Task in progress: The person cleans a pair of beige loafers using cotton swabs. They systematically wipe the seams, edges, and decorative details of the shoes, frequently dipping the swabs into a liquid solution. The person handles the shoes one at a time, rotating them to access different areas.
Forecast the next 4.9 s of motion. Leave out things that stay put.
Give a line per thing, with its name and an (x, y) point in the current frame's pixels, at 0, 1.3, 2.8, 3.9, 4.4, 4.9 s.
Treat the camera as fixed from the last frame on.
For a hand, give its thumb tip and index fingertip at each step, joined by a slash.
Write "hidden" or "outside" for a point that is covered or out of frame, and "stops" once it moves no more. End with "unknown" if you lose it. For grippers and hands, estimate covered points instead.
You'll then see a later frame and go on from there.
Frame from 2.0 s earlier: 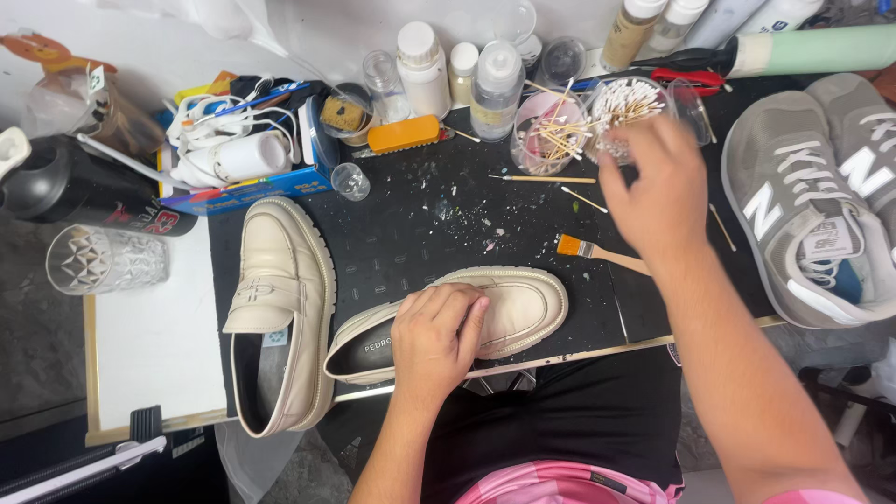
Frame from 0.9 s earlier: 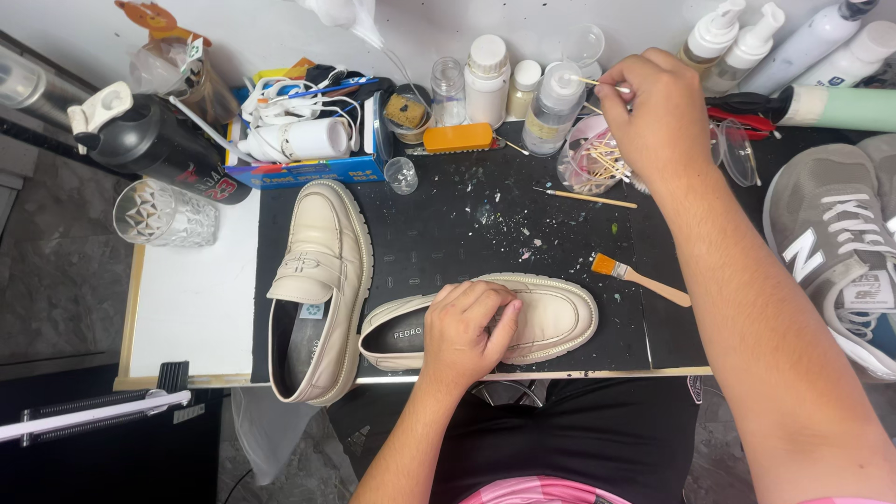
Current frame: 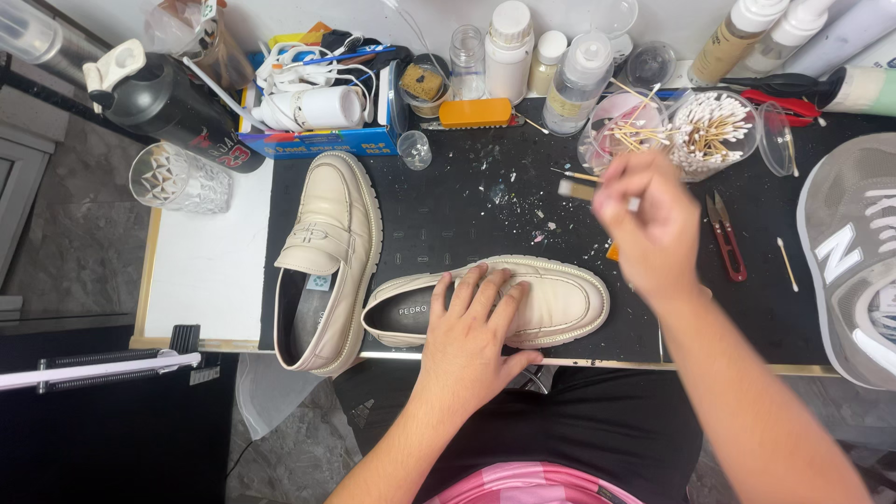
beige loafer: (487, 304) (473, 282) stops
single cotton swab: (595, 195) (571, 250) (565, 255) (563, 246) (565, 247) (561, 259)
left hand: (535, 355)/(520, 283) (533, 326)/(531, 239) stops
right hand: (604, 199)/(610, 210) (566, 251)/(572, 243) (557, 260)/(559, 250) (554, 247)/(562, 241) (555, 249)/(563, 243) (552, 260)/(563, 255)

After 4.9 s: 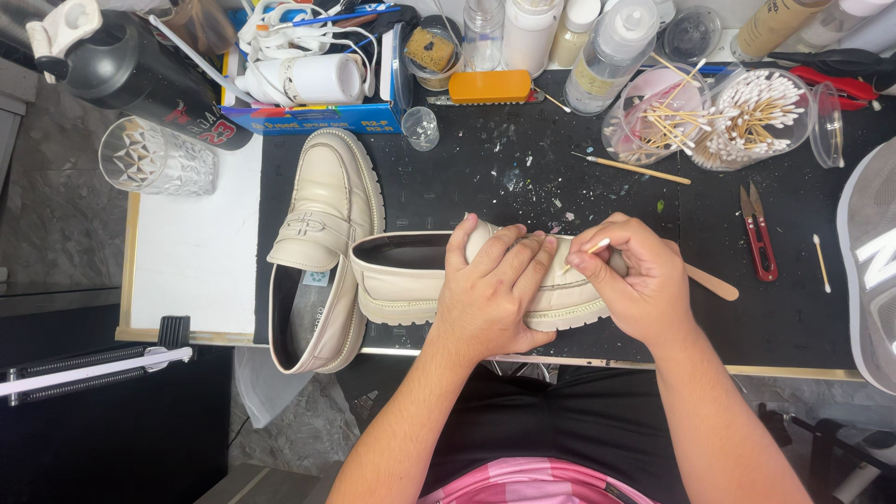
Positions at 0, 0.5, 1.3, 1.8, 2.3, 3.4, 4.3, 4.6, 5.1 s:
beige loafer: (483, 277) (484, 278) (489, 291) (492, 292) (491, 292) (494, 292) (489, 293) stops
single cotton swab: (585, 256) (574, 259) (604, 308) (591, 320) (596, 307) (571, 288) (570, 290) (571, 295) (610, 284)
left hand: (547, 327)/(551, 238) (548, 326)/(553, 238) (550, 354)/(554, 292) (512, 272)/(499, 265) (506, 268)/(496, 266) (475, 222)/(456, 235) (471, 216)/(453, 231) (471, 216)/(453, 229) (476, 212)/(460, 224)
right hand: (574, 257)/(588, 252) (565, 257)/(574, 249) (597, 316)/(611, 316) (588, 325)/(609, 328) (592, 314)/(611, 318) (564, 289)/(578, 292) (562, 298)/(575, 295) (562, 299)/(574, 296) (599, 282)/(611, 285)

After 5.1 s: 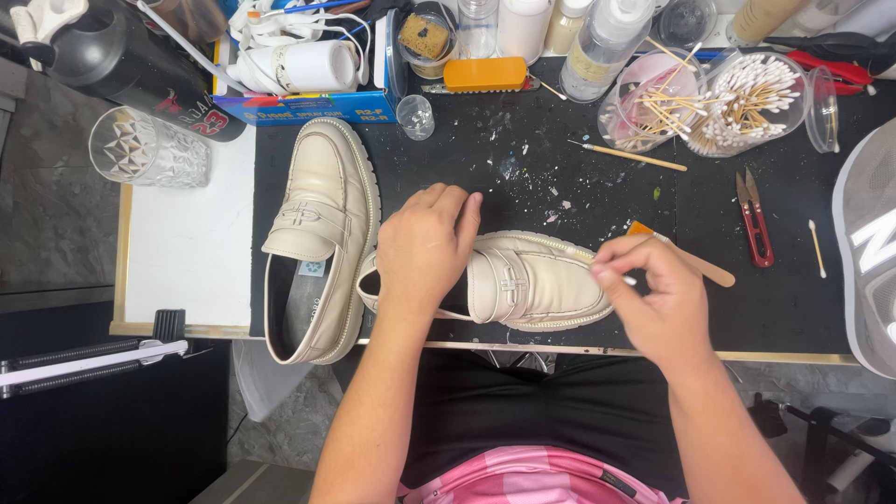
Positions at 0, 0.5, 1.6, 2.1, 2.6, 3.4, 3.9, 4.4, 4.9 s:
beige loafer: (489, 283) (494, 278) (508, 278) (504, 268) (500, 279) (471, 232) (475, 239) stops
single cotton swab: (612, 272) (624, 244) (662, 239) (647, 242) (645, 241) (628, 245) (700, 7) outside (624, 151)
left hand: (477, 196)/(461, 209) (561, 316)/(545, 263) (490, 298)/(483, 259) (483, 282)/(472, 236) (519, 336)/(527, 240) (518, 272)/(488, 183) (524, 283)/(500, 198) (527, 285)/(503, 200) (529, 289)/(523, 192)
right hand: (601, 269)/(613, 272) (633, 253)/(621, 259) (664, 247)/(662, 244) (651, 245)/(652, 245) (645, 246)/(650, 246) (615, 255)/(632, 235) (707, 11)/outside (685, 9)/(686, 8) (645, 166)/(638, 157)

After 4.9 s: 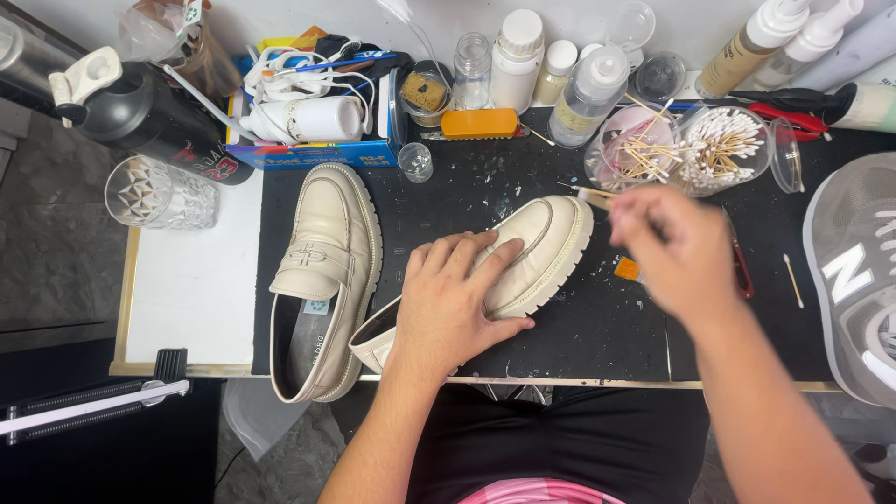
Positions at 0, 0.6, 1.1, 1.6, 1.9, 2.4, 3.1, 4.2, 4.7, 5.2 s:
beige loafer: (476, 284) (478, 287) (478, 287) (477, 288) (477, 288) (478, 288) (480, 289) (488, 298) stops
single cotton swab: (605, 202) (587, 242) (588, 237) (585, 238) (587, 243) (591, 251) (598, 244) (598, 237) (594, 239) (596, 246)
left hand: (525, 329)/(516, 241) (523, 334)/(517, 245) (525, 335)/(516, 245) (525, 335)/(516, 245) (526, 335)/(515, 245) (526, 335)/(515, 245) (525, 336)/(516, 248) (528, 337)/(534, 260) stops
right hand: (624, 215)/(618, 206) (592, 255)/(590, 240) (593, 251)/(591, 239) (593, 254)/(589, 240) (592, 252)/(590, 240) (591, 253)/(587, 241) (604, 248)/(602, 238) stops

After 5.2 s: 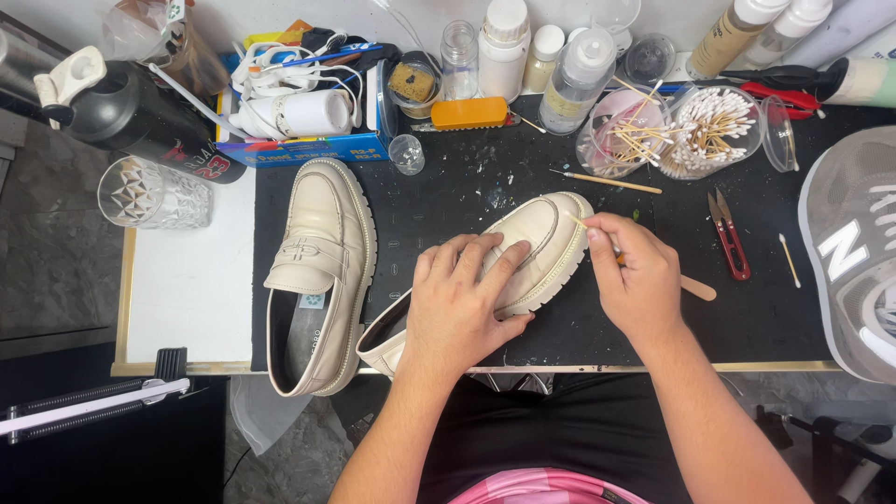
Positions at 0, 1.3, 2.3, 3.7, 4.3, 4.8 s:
beige loafer: (480, 284) (491, 298) (508, 288) (466, 304) (457, 299) (457, 292)
single cotton swab: (588, 230) (619, 219) (661, 247) (619, 218) (604, 205) hidden
left hand: (522, 322)/(525, 245) (407, 370)/(387, 348) (444, 381)/(380, 312) (526, 307)/(507, 233) (523, 302)/(501, 227) (522, 296)/(498, 221)
right hand: (593, 229)/(590, 220) (590, 226)/(602, 243) (617, 256)/(636, 256) (630, 234)/(615, 243) (604, 227)/(614, 221) (694, 121)/(709, 103)

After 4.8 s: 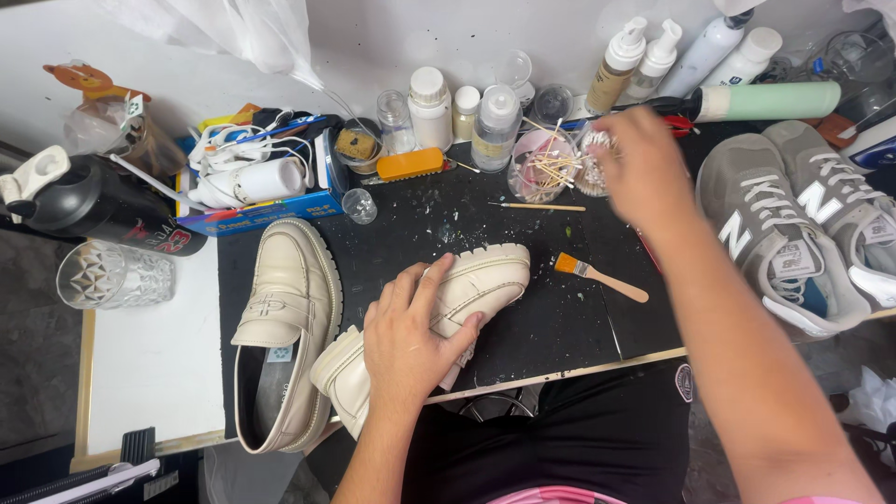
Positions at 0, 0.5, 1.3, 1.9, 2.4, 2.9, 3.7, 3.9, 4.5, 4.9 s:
small bunch of cotton swabs: hidden hidden (632, 156) (600, 210) (550, 234) stops
small bunch of cotton swabs: hidden hidden hidden hidden hidden hidden (629, 161) (641, 160) (602, 211) (562, 226)
right hand: (594, 152)/(602, 137) (614, 192)/(624, 179) (655, 152)/(653, 147) (634, 215)/(633, 201) (568, 241)/(568, 231) (614, 206)/(624, 193) (641, 159)/(643, 146) (660, 151)/(663, 142) (624, 216)/(630, 206) (585, 233)/(588, 226)

